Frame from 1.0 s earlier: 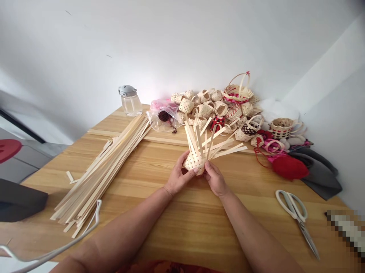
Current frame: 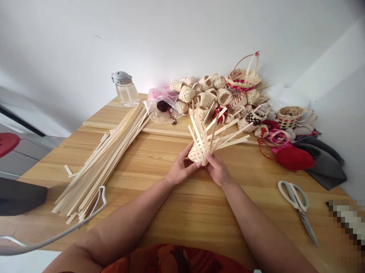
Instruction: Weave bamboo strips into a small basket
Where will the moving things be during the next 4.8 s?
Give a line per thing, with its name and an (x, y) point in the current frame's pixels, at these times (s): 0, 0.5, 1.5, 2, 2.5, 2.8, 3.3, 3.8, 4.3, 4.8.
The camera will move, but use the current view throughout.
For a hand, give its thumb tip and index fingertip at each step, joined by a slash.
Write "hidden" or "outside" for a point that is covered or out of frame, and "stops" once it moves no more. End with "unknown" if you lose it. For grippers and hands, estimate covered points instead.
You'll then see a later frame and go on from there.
right hand: (207, 153)/(200, 149) (201, 162)/(197, 150) (203, 163)/(197, 153) (201, 163)/(197, 153) (202, 164)/(197, 153) (200, 163)/(197, 152) (200, 164)/(197, 151) (197, 165)/(196, 151) (199, 161)/(196, 151) (201, 158)/(195, 151)

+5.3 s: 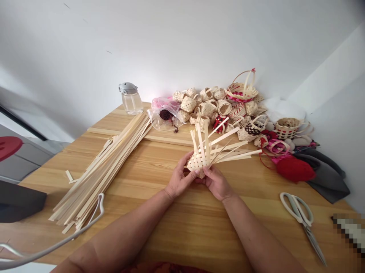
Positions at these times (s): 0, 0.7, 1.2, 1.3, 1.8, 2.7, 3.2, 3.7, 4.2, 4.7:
unfinished bamboo basket with protruding strips: (199, 162) (201, 165) (195, 170) (194, 171) (193, 172) (193, 172) (195, 170) (196, 174) stops
left hand: (199, 170)/(194, 152) (202, 174)/(196, 155) (190, 160)/(188, 154) (191, 161)/(187, 156) (191, 159)/(186, 163) (190, 160)/(187, 153) (192, 160)/(185, 154) (195, 165)/(191, 160) (194, 163)/(188, 163) (192, 161)/(188, 163)
right hand: (205, 165)/(198, 162) (202, 169)/(197, 166) (196, 170)/(196, 166) (194, 171)/(195, 167) (194, 171)/(192, 167) (194, 171)/(193, 169) (194, 172)/(196, 166) (195, 174)/(190, 167) (195, 173)/(190, 167) (191, 172)/(191, 168)

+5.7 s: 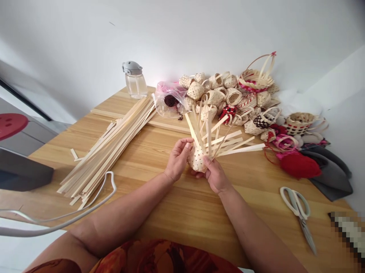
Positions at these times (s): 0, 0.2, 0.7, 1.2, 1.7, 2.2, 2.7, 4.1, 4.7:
unfinished bamboo basket with protruding strips: (200, 159) (204, 157) (196, 150) (194, 148) (195, 148) (198, 155) (199, 154) (200, 153) (203, 151)
left hand: (192, 144)/(193, 143) (198, 149)/(192, 138) (201, 153)/(190, 136) (200, 155)/(188, 137) (201, 157)/(191, 138) (196, 150)/(197, 145) (194, 145)/(192, 150) (186, 141)/(180, 132) (200, 155)/(193, 138)
right hand: (203, 155)/(196, 156) (210, 154)/(199, 154) (206, 153)/(200, 153) (201, 156)/(200, 154) (201, 157)/(200, 157) (198, 158)/(200, 152) (202, 155)/(200, 153) (207, 157)/(204, 151) (214, 153)/(204, 149)

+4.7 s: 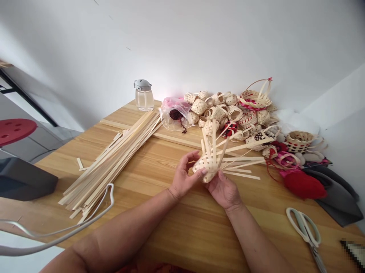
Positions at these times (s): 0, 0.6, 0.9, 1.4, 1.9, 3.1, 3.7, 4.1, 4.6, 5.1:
left hand: (205, 170)/(198, 153) (213, 182)/(201, 153) (213, 180)/(201, 155) (201, 169)/(202, 156) (214, 183)/(209, 160) (207, 173)/(206, 158) (209, 177)/(204, 157) (202, 166)/(202, 158) (201, 165)/(200, 153) (204, 166)/(204, 155)
right hand: (218, 169)/(208, 164) (218, 172)/(208, 166) (214, 170)/(206, 163) (217, 168)/(208, 160) (219, 168)/(210, 159) (214, 172)/(210, 161) (214, 168)/(207, 161) (214, 171)/(207, 161) (206, 176)/(207, 161) (206, 174)/(209, 159)

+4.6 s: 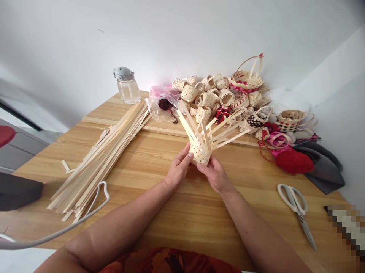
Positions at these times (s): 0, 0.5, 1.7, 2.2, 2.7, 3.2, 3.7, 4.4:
left hand: (193, 154)/(192, 142) (196, 155)/(196, 143) (196, 156)/(195, 145) (196, 155)/(197, 147) (200, 161)/(201, 149) (204, 164)/(195, 143) (202, 161)/(196, 147) (191, 151)/(194, 146)
right hand: (198, 164)/(199, 149) (198, 162)/(202, 148) (204, 157)/(201, 147) (200, 161)/(201, 148) (200, 161)/(204, 146) (202, 160)/(202, 147) (204, 158)/(198, 150) (199, 163)/(198, 150)

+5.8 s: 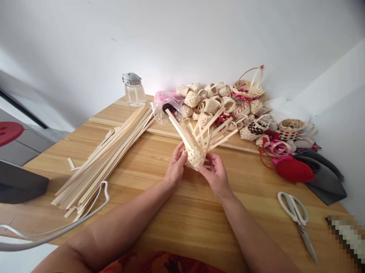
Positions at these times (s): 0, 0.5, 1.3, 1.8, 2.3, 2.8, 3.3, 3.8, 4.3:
unfinished bamboo basket with protruding strips: (196, 155) (192, 157) (192, 158) (188, 157) (191, 162) (197, 161) (193, 155) (184, 153) (191, 161)
left hand: (187, 150)/(184, 142) (196, 161)/(186, 142) (186, 148)/(180, 139) (180, 146)/(194, 149) (189, 153)/(202, 158) (198, 160)/(194, 146) (188, 152)/(191, 145) (180, 150)/(193, 149) (188, 153)/(202, 159)
right hand: (198, 166)/(205, 156) (199, 164)/(201, 160) (211, 158)/(205, 159) (206, 160)/(204, 155) (209, 160)/(210, 156) (211, 157)/(214, 156) (211, 161)/(209, 158) (210, 161)/(208, 156) (214, 159)/(215, 154)

